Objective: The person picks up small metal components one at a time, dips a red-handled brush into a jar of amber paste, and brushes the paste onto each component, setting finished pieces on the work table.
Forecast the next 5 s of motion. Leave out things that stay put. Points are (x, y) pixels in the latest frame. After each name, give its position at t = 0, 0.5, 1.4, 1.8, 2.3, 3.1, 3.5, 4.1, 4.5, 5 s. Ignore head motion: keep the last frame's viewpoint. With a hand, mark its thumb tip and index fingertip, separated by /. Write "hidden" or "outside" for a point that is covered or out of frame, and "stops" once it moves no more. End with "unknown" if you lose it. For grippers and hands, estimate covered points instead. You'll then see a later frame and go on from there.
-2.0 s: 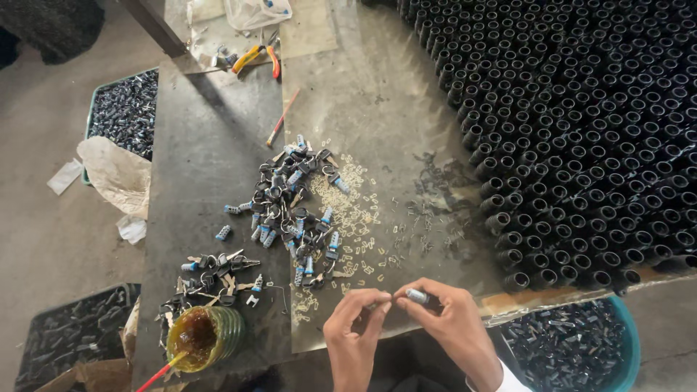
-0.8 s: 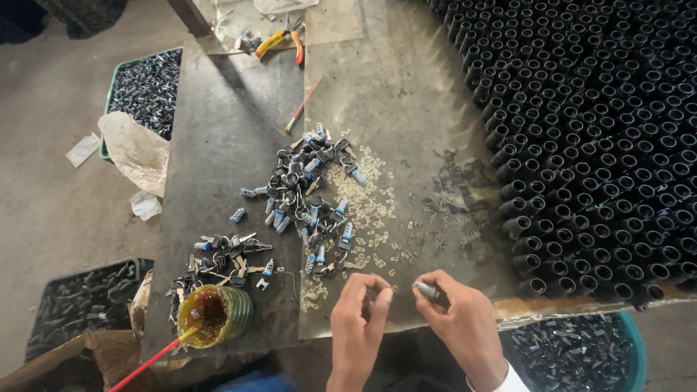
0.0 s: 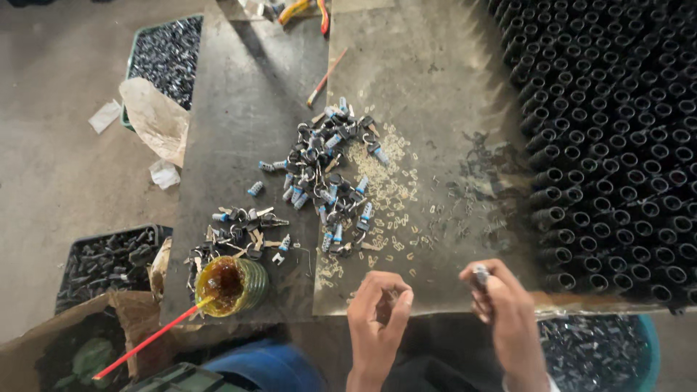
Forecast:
red-handled brush with yellow neck: (155, 336) (155, 336) (155, 336) (155, 336) (155, 336) (155, 336) (155, 336) (146, 325) (127, 359) (215, 341)
silver and blue lock cylinder with key: (481, 277) (510, 330) (462, 320) (462, 331) (459, 329) (435, 348) (407, 351) (413, 345) (420, 329) (426, 317)
left hand: (407, 294)/(404, 292) (410, 311)/(409, 306) (448, 323)/(446, 314) (447, 337)/(444, 329) (448, 336)/(443, 329) (427, 353)/(419, 344) (364, 332)/(359, 314) (179, 304)/(178, 298) (153, 331)/(133, 342) (220, 331)/(213, 329)
right hand: (487, 275)/(466, 276) (520, 336)/(497, 334) (460, 337)/(467, 321) (462, 336)/(482, 335) (460, 334)/(475, 335) (439, 366)/(447, 349) (415, 358)/(422, 345) (422, 357)/(424, 334) (431, 342)/(442, 325) (436, 333)/(446, 320)

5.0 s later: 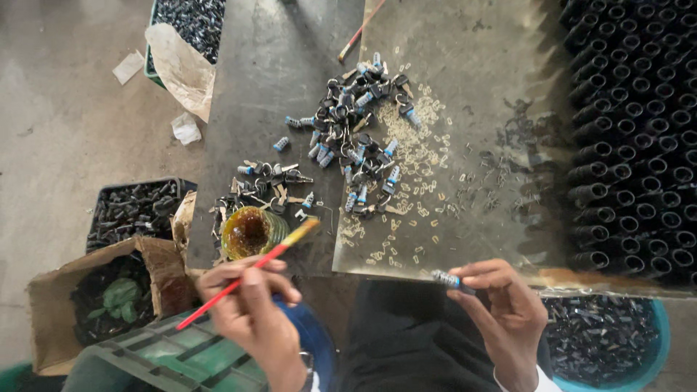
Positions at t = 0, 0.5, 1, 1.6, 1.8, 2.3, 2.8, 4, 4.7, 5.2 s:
red-handled brush with yellow neck: (249, 273) (333, 268) (382, 279) (376, 271) (387, 269) (375, 276) (196, 303) (193, 274) stops
silver and blue lock cylinder with key: (448, 280) (464, 270) (467, 272) (462, 275) (464, 275) (464, 273) (481, 277) hidden hidden hidden
silver and blue lock cylinder with key: (392, 177) (392, 177) (392, 177) (392, 177) (392, 177) (392, 177) (392, 177) (392, 177) (498, 310) (487, 313)
left hand: (248, 271)/(241, 269) (337, 265)/(332, 264) (347, 281)/(352, 277) (350, 273)/(356, 271) (358, 272)/(362, 269) (351, 278)/(372, 277) (183, 315)/(188, 307) (389, 211)/(378, 200) (454, 289)/(453, 269) (438, 289)/(444, 277)
right hand: (455, 296)/(468, 284) (471, 286)/(487, 276) (472, 287)/(493, 280) (469, 289)/(487, 287) (469, 290)/(489, 288) (479, 286)/(494, 292) (473, 261)/(474, 249) (578, 330)/(593, 316) (486, 320)/(457, 305) (500, 315)/(463, 322)

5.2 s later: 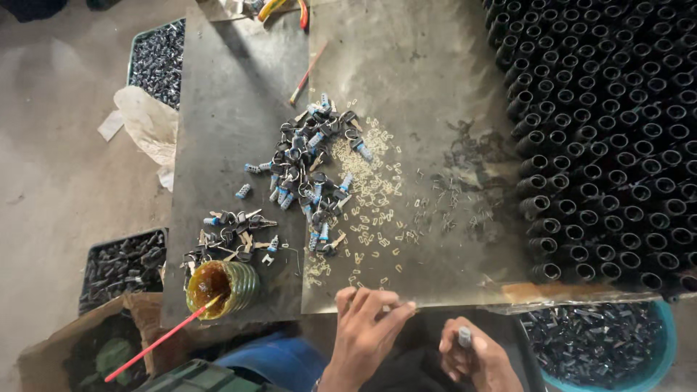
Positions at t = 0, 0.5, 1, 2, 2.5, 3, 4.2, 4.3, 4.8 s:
silver and blue lock cylinder with key: (464, 336) (442, 304) (423, 315) (414, 313) (404, 352) (398, 342) (429, 319) (434, 322) (438, 318)
left hand: (410, 319)/(412, 307) (407, 329)/(405, 320) (404, 316)/(399, 306) (407, 319)/(399, 314) (399, 352)/(399, 345) (390, 342)/(387, 333) (407, 329)/(400, 324) (410, 331)/(402, 323) (422, 321)/(413, 313)
right hand: (480, 336)/(446, 347) (448, 323)/(445, 308) (429, 330)/(440, 311) (434, 322)/(435, 318) (431, 370)/(422, 347) (414, 350)/(417, 338) (448, 338)/(457, 338) (454, 322)/(466, 332) (450, 320)/(467, 329)

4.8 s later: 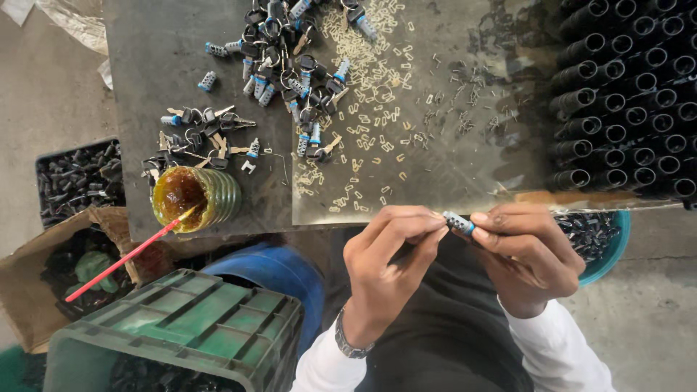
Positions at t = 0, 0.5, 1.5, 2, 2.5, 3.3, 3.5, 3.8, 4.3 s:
red-handled brush with yellow neck: (131, 255) (131, 255) (131, 255) (121, 241) (83, 249) (326, 252) (342, 261) (347, 268) (346, 254)
silver and blue lock cylinder with key: (458, 223) (455, 221) (412, 240) (388, 245) (373, 243) (444, 244) (446, 256) (454, 262) (453, 245)
left hand: (440, 227)/(434, 218) (439, 226)/(431, 223) (250, 243)/(235, 233) (116, 239)/(112, 229) (39, 275)/(67, 266) (253, 271)/(267, 258) (272, 276)/(286, 265) (280, 282)/(292, 271) (281, 268)/(293, 258)
right hand: (464, 226)/(485, 235) (462, 229)/(477, 233) (418, 247)/(431, 241) (395, 255)/(407, 245) (381, 254)/(388, 241) (450, 252)/(473, 256) (450, 263)/(473, 267) (457, 269)/(481, 279) (455, 250)/(479, 260)

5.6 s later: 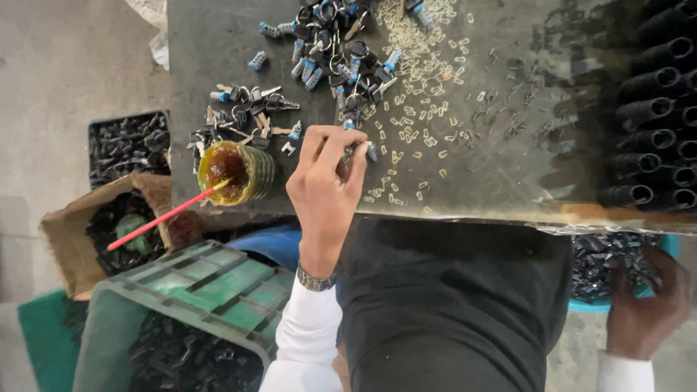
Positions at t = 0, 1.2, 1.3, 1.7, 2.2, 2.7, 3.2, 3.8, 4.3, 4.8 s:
silver and blue lock cylinder with key: (368, 150) (494, 241) (493, 235) (484, 230) (475, 226) (456, 188) (449, 194) (483, 197) (473, 199) (451, 197)
left hand: (364, 148)/(361, 138) (440, 228)/(448, 219) (437, 229)/(442, 221) (436, 228)/(433, 222) (416, 220)/(413, 215) (375, 192)/(374, 187) (369, 186)/(366, 182) (375, 169)/(369, 165) (386, 160)/(380, 157) (390, 168)/(386, 164)
right hand: (621, 270)/(640, 259) (512, 258)/(479, 240) (506, 249)/(482, 233) (495, 241)/(474, 228) (478, 236)/(472, 221) (461, 198)/(444, 186) (453, 180)/(415, 203) (481, 210)/(467, 185) (475, 197)/(473, 184) (460, 199)/(451, 187)

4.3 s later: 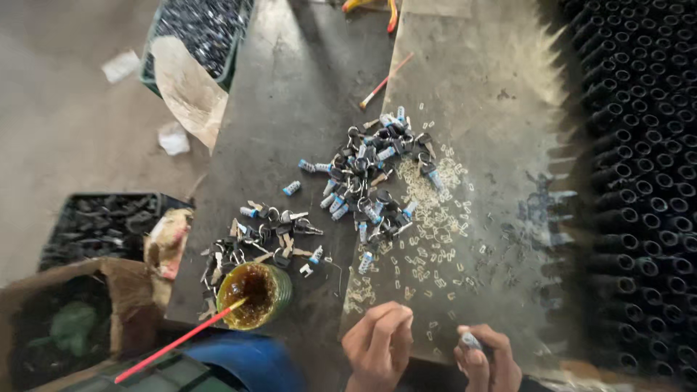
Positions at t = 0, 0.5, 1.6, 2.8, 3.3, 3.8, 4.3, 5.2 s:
silver and blue lock cylinder with key: (470, 343) (463, 347) (460, 355) (485, 386) outside outside outside outside
left hand: (407, 311)/(404, 309) (409, 317)/(407, 315) (382, 301)/(379, 294) (416, 369)/(415, 369) outside/(452, 388) outside outside outside
right hand: (478, 348)/(473, 331) (468, 352)/(458, 337) (463, 367)/(462, 349) outside/(483, 385) outside outside outside outside

